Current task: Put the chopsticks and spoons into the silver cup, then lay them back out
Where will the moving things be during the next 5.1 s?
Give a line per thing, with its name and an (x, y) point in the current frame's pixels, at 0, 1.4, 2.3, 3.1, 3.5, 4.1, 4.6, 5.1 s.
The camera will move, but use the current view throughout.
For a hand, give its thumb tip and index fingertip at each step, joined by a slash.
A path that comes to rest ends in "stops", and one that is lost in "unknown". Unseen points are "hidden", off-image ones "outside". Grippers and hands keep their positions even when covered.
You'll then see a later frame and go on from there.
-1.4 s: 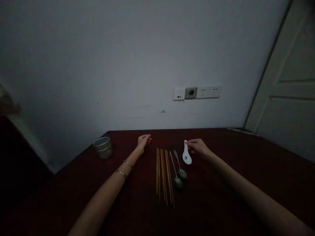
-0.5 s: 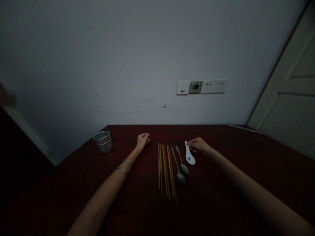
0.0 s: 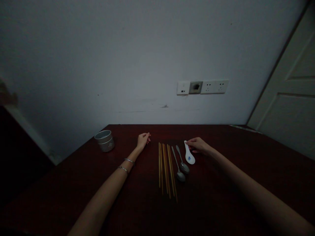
left hand: (149, 133)/(150, 136) (149, 133)/(150, 137) (149, 134)/(150, 137) (148, 133)/(149, 136) (134, 118)/(135, 117) (106, 131)/(97, 123) (110, 139)/(101, 128) (109, 139)/(101, 130)
right hand: (185, 143)/(186, 145) (183, 142)/(183, 142) (184, 149)/(185, 151) (204, 139)/(203, 140) (203, 140)/(202, 142) stops

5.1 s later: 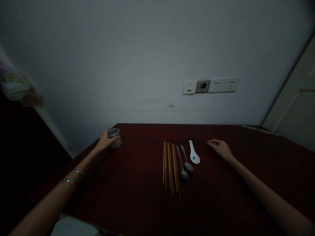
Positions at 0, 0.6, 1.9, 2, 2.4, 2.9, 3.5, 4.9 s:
silver cup: (115, 138) (122, 134) (177, 130) stops
left hand: (118, 136)/(110, 128) (124, 132)/(116, 123) (180, 130)/(174, 117) (180, 130)/(174, 117) (180, 131)/(173, 117) (167, 126)/(165, 124) (166, 149)/(162, 149) (167, 146)/(163, 148)

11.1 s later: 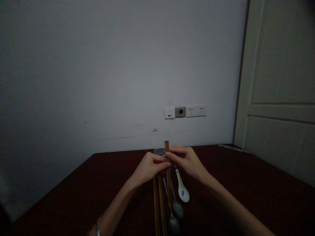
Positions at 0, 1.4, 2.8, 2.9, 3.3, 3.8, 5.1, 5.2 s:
pair of wooden chopsticks: (168, 176) (163, 175) (164, 175) (163, 175) (163, 175) (163, 175) (157, 159) (158, 152)
left hand: (171, 164)/(172, 169) (168, 167)/(167, 174) (167, 168)/(165, 176) (167, 168)/(165, 175) (167, 168)/(164, 175) (166, 168)/(164, 176) (158, 155)/(160, 151) (154, 152)/(155, 148)
right hand: (168, 154)/(167, 161) (163, 151)/(160, 144) (163, 151)/(162, 143) (163, 151)/(161, 144) (162, 151)/(161, 145) (161, 152)/(162, 150) (155, 138)/(155, 137) (156, 131)/(156, 130)

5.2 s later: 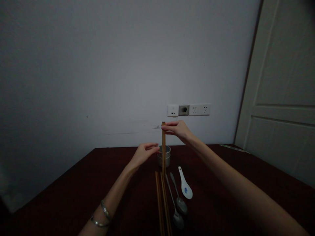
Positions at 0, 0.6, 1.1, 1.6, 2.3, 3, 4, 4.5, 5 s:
pair of wooden chopsticks: (164, 148) (161, 128) (162, 139) (161, 142) stops
left hand: (160, 148)/(160, 145) (140, 155)/(140, 158) (138, 157)/(140, 159) stops
right hand: (163, 127)/(162, 126) (160, 113)/(161, 113) (160, 126)/(161, 126) (160, 130)/(161, 129) (161, 130)/(161, 130) (160, 137)/(160, 135) (160, 140)/(161, 138) stops

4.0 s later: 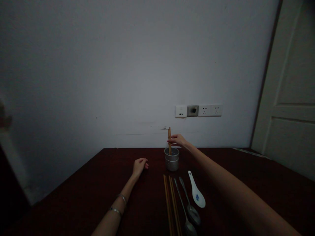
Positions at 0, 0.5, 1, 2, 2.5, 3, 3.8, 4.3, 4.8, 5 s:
pair of wooden chopsticks: (168, 206) (168, 206) (168, 206) (168, 206) (168, 206) (168, 206) (168, 211) (171, 199) (178, 174) (179, 174)
left hand: (146, 159)/(148, 161) (146, 159)/(148, 162) (146, 159)/(148, 161) (147, 160)/(148, 161) (150, 162)/(151, 165) (169, 184)/(164, 186) (168, 184)/(165, 184) (172, 166)/(169, 171) (176, 144)/(174, 147) (179, 145)/(176, 148)
right hand: (168, 141)/(168, 140) (167, 142)/(168, 141) (167, 141)/(167, 140) (197, 153)/(198, 155) (197, 154)/(196, 157) (196, 154)/(195, 158) (197, 154)/(195, 157) (202, 150)/(200, 151) (194, 143)/(188, 142) (194, 155)/(184, 149)

